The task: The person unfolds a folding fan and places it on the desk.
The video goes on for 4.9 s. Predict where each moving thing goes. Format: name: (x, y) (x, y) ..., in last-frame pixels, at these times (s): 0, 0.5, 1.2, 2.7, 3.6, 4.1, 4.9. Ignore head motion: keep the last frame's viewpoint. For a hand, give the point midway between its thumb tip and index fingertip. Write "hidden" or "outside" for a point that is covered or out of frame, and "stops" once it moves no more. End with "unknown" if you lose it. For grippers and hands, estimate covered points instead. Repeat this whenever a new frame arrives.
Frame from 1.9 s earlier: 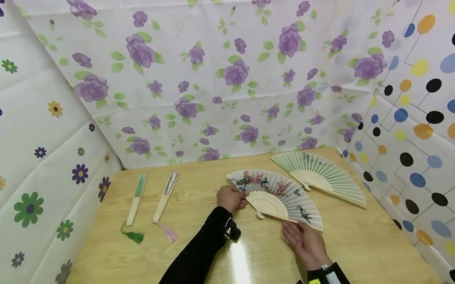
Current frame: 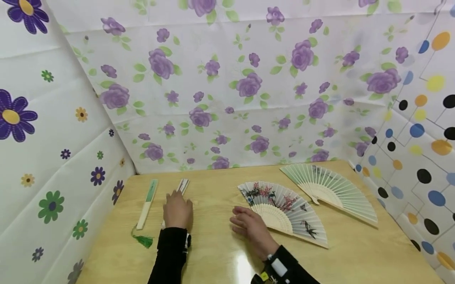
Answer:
white folding fan with red blossoms and pink tassel: (181, 189) (188, 198) (199, 203) (232, 198) (232, 196) (230, 194) (231, 191)
left hand: (184, 195) (186, 207) (200, 203) (234, 201) (233, 196) (231, 194) (231, 192)
right hand: (234, 209) (224, 208) (226, 200) (231, 194) (232, 190) stops

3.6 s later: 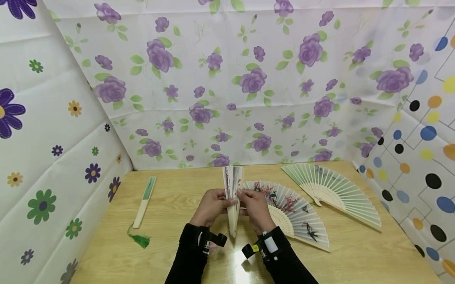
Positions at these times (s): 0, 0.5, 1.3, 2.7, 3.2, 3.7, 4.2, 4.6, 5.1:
white folding fan with red blossoms and pink tassel: (232, 196) (230, 195) (231, 192) (230, 187) (229, 186) (230, 184) (228, 183) (230, 182) (230, 180)
left hand: (233, 196) (231, 194) (231, 192) (225, 188) (224, 188) (222, 187) stops

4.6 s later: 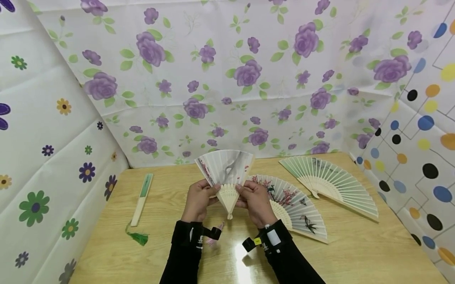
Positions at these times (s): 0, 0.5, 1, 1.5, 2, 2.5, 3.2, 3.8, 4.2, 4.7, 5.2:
white folding fan with red blossoms and pink tassel: (227, 177) (227, 175) (227, 174) (227, 174) (229, 172) (229, 170) (228, 167) (228, 166) stops
left hand: (217, 182) (217, 181) (216, 180) (215, 179) (215, 178) (214, 178) (211, 176) stops
right hand: (233, 186) (237, 187) (237, 185) (237, 183) (239, 181) (242, 181) (244, 185) (242, 182) (245, 184) stops

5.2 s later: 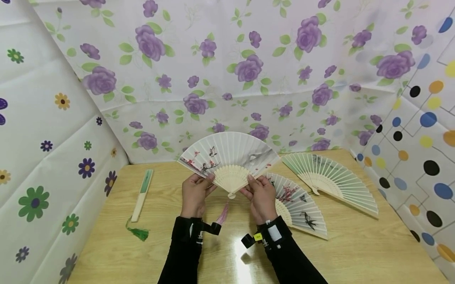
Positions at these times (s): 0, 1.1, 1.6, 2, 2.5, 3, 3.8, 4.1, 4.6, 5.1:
white folding fan with red blossoms and pink tassel: (230, 160) (231, 158) (230, 158) (231, 157) (232, 155) (233, 153) (238, 150) (229, 155) (219, 210) (220, 237)
left hand: (210, 172) (210, 172) (209, 172) (209, 172) (209, 172) (210, 171) (212, 170) (198, 172) (182, 201) (184, 220)
right hand: (247, 178) (250, 179) (248, 177) (250, 177) (249, 176) (251, 175) (256, 173) (251, 180) (236, 241) (238, 259)

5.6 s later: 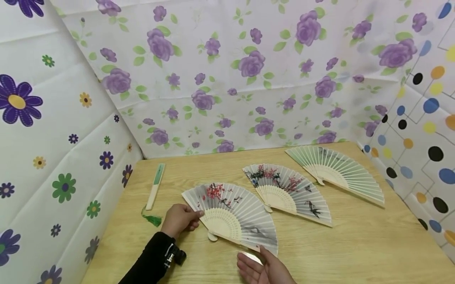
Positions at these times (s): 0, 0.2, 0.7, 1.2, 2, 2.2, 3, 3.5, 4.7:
white folding fan with red blossoms and pink tassel: (230, 214) (231, 214) (215, 203) stops
green folding fan with green tassel: (156, 186) (156, 186) (156, 186) (155, 177) (176, 175) (202, 171) (231, 168) (233, 165) (233, 161)
left hand: (199, 214) (199, 216) (163, 175) (159, 191) (182, 187) (208, 182) (235, 181) (235, 179) (232, 176)
right hand: (251, 244) (250, 249) (241, 195) (213, 180) (203, 175) (212, 170) (230, 174) (234, 171) (234, 169)

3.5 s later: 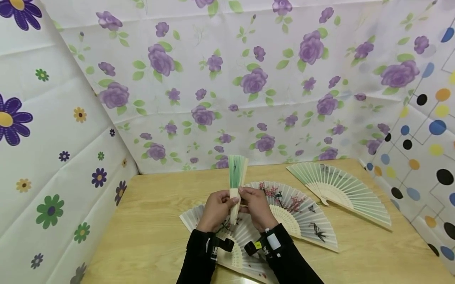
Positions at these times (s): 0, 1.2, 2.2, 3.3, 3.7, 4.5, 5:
green folding fan with green tassel: (236, 186) (236, 181) (234, 178) (235, 175) stops
left hand: (236, 196) (233, 193) (231, 191) (230, 189) stops
right hand: (234, 188) (235, 186) (235, 186) (241, 183) (241, 183) (243, 183) (246, 183)

